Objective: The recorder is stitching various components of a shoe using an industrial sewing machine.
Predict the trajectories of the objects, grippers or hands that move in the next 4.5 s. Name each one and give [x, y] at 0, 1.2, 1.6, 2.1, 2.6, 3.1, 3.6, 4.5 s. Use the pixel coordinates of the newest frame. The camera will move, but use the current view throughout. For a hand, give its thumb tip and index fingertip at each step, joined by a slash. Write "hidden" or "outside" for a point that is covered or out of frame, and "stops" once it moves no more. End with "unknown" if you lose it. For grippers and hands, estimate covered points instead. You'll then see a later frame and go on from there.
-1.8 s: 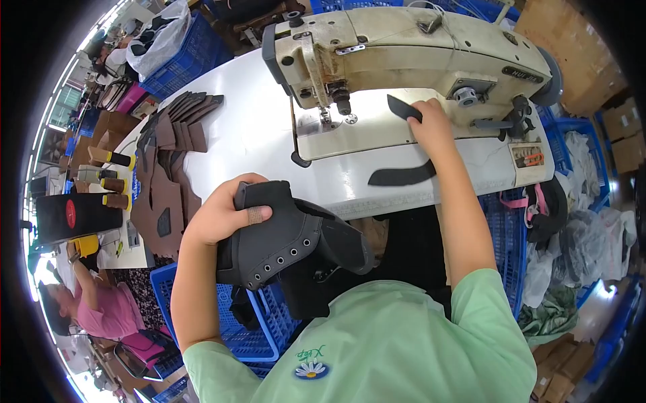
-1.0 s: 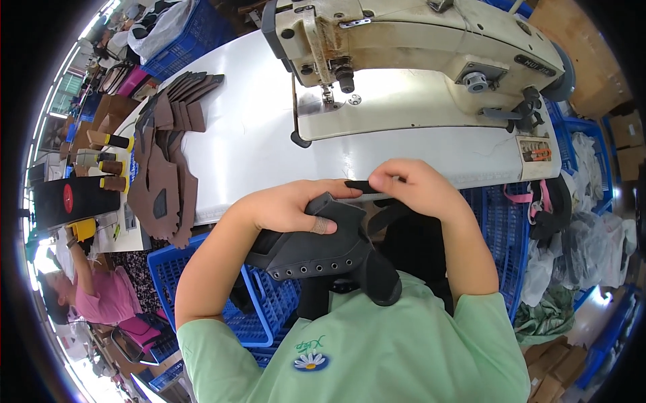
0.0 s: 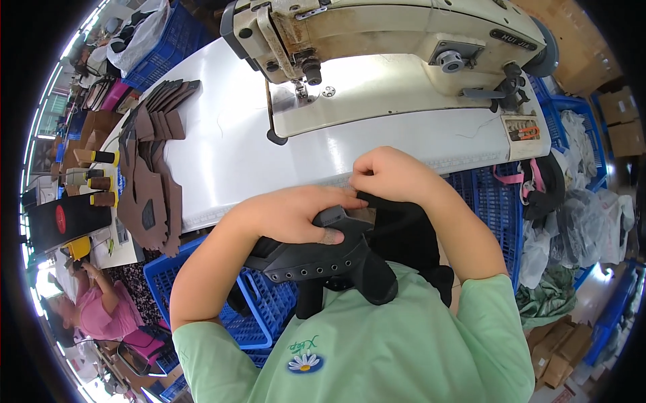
black shoe upper with eyelets: [321, 252] [291, 173] [300, 172] [300, 176] [303, 171] [305, 168] [306, 170] [307, 158]
curved black strip: [406, 209] [388, 204] [380, 205] [389, 169] [366, 170] [371, 169] [373, 162] [374, 134]
left hand: [339, 243]/[361, 205] [287, 120]/[286, 119] [290, 120]/[272, 110] [288, 117]/[268, 115] [291, 117]/[270, 117] [289, 115]/[274, 120] [289, 113]/[274, 120] [288, 98]/[281, 89]
right hand: [351, 184]/[366, 185] [330, 123]/[340, 123] [328, 129]/[337, 130] [328, 117]/[335, 125] [309, 116]/[319, 117] [312, 118]/[320, 113] [310, 117]/[317, 111] [314, 100]/[316, 97]

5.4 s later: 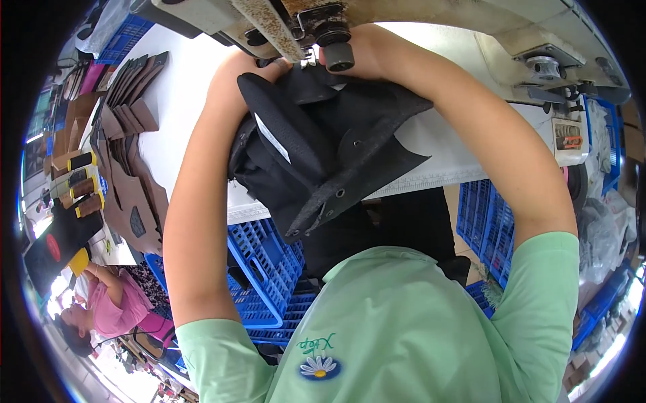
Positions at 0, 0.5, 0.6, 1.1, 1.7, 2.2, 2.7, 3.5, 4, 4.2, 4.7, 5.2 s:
black shoe upper with eyelets: [316, 144] [313, 141] [313, 141] [313, 141] [312, 140] [302, 144] [302, 150] [301, 140] [291, 129] [291, 129] [293, 132] [282, 121]
curved black strip: [409, 107] [404, 99] [405, 99] [404, 99] [402, 98] [386, 100] [387, 112] [389, 115] [382, 112] [383, 102] [376, 135] [366, 127]
left hand: [285, 61]/[278, 48] [280, 64]/[271, 51] [284, 62]/[275, 49] [286, 62]/[276, 49] [285, 62]/[273, 50] [286, 85]/[262, 78] [281, 93]/[263, 80] [282, 79]/[270, 60] [283, 71]/[278, 52] [269, 72]/[266, 62] [275, 79]/[270, 70] [267, 63]/[258, 47]
right hand: [327, 68]/[326, 63] [328, 68]/[325, 63] [327, 68]/[324, 62] [329, 67]/[325, 62] [320, 70]/[328, 62] [320, 71]/[319, 59] [329, 88]/[336, 72] [332, 77]/[335, 66] [327, 69]/[331, 59] [333, 71]/[333, 63] [333, 84]/[337, 85] [331, 81]/[334, 81]

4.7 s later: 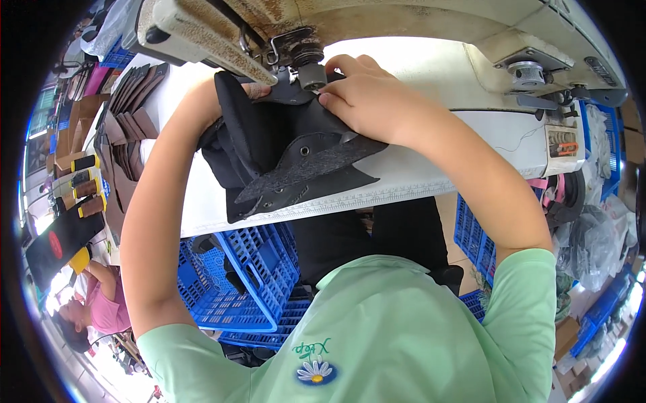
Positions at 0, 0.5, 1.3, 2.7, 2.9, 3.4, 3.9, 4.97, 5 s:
black shoe upper with eyelets: [285, 143] [275, 132] [259, 129] [241, 129] [243, 128] [241, 124] [235, 119] [230, 114] [229, 113]
curved black strip: [363, 146] [355, 139] [338, 114] [357, 114] [357, 117] [352, 110] [341, 112] [337, 121] [337, 121]
left hand: [268, 92]/[265, 82] [262, 75]/[254, 59] [158, 108]/[155, 109] [328, 136]/[326, 100] [326, 135]/[326, 101] [322, 126]/[324, 97] [308, 126]/[321, 99] [304, 129]/[317, 100] [304, 129]/[317, 100]
right hand: [322, 97]/[326, 97] [319, 94]/[324, 94] [350, 111]/[337, 87] [369, 111]/[337, 92] [370, 110]/[335, 91] [365, 107]/[332, 88] [361, 110]/[328, 90] [357, 112]/[324, 94] [357, 113]/[324, 94]

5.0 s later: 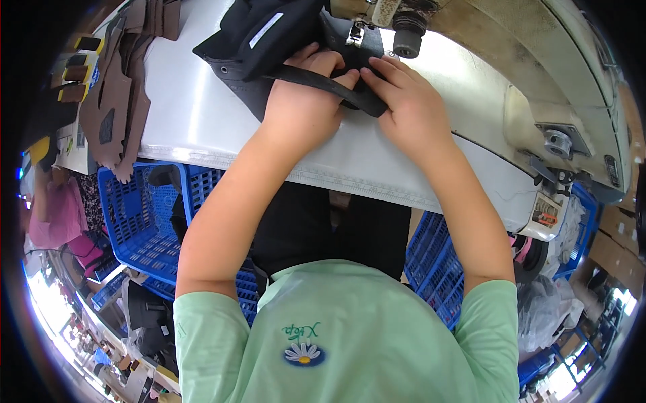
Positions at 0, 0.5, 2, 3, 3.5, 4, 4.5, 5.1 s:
black shoe upper with eyelets: [265, 44] [270, 35] [275, 28] [283, 14] [279, 2] [278, 5] [278, 3] outside
curved black strip: [364, 103] [358, 89] [354, 89] [330, 80] [335, 92] [326, 97] [325, 96] [327, 84]
left hand: [330, 94]/[357, 74] [323, 82]/[352, 66] [307, 74]/[336, 66] [303, 75]/[335, 59] [304, 66]/[339, 45] [291, 66]/[339, 57] [296, 67]/[338, 59] [301, 54]/[329, 49]
right hand: [386, 104]/[366, 72] [379, 97]/[363, 65] [373, 98]/[362, 74] [356, 97]/[354, 68] [356, 103]/[350, 78] [351, 110]/[349, 83] [345, 110]/[349, 82] [345, 107]/[344, 85]

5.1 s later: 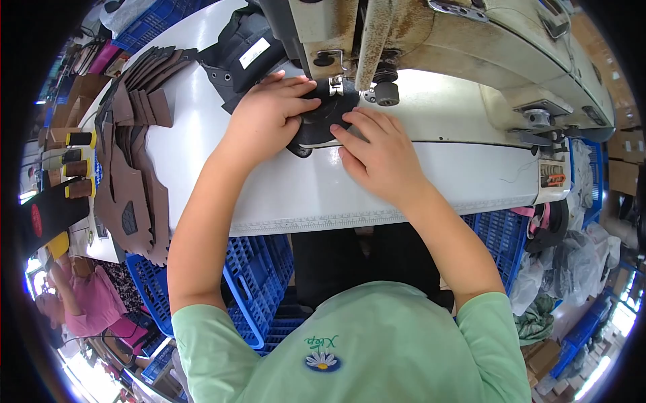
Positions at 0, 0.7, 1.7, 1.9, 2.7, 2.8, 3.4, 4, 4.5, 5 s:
black shoe upper with eyelets: [254, 62] [246, 69] [233, 88] [232, 88] [234, 83] [236, 71] [237, 94] [237, 110] [242, 107] [228, 85]
curved black strip: [325, 135] [332, 136] [334, 113] [336, 110] [322, 110] [322, 109] [321, 119] [331, 121] [326, 119] [321, 120]
left hand: [293, 114]/[315, 102] [294, 110]/[309, 99] [305, 112]/[319, 95] [310, 111]/[317, 95] [259, 142]/[277, 103] [259, 126]/[279, 92] [276, 151]/[278, 139] [304, 154]/[299, 146] [281, 152]/[293, 127] [290, 124]/[297, 104]
right hand: [347, 151]/[340, 131] [346, 150]/[342, 126] [345, 145]/[344, 119] [342, 143]/[346, 114] [325, 129]/[322, 118] [324, 131]/[322, 120] [326, 142]/[325, 125] [341, 130]/[337, 114] [339, 128]/[334, 110] [318, 143]/[325, 128]

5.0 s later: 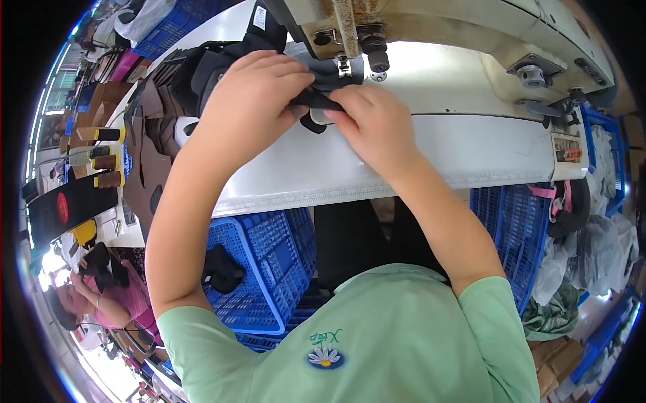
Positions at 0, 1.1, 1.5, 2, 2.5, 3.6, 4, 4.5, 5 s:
black shoe upper with eyelets: [247, 71] [256, 93] [248, 96] [253, 108] [260, 115] [274, 125] [279, 125] [281, 129] [289, 132]
curved black strip: [331, 98] [339, 97] [339, 96] [340, 95] [347, 94] [355, 87] [356, 76] stops
left hand: [302, 100]/[306, 81] [248, 60]/[223, 75] [283, 140]/[299, 103] [293, 151]/[302, 122] [301, 160]/[310, 133] [337, 158]/[339, 130] [352, 149]/[351, 123] [355, 148]/[350, 123] [353, 145]/[347, 121]
right hand: [330, 119]/[335, 104] [307, 118]/[311, 106] [314, 123]/[310, 111] [344, 119]/[339, 100] [344, 127]/[340, 110] [367, 121]/[350, 105] [370, 108]/[357, 98] stops

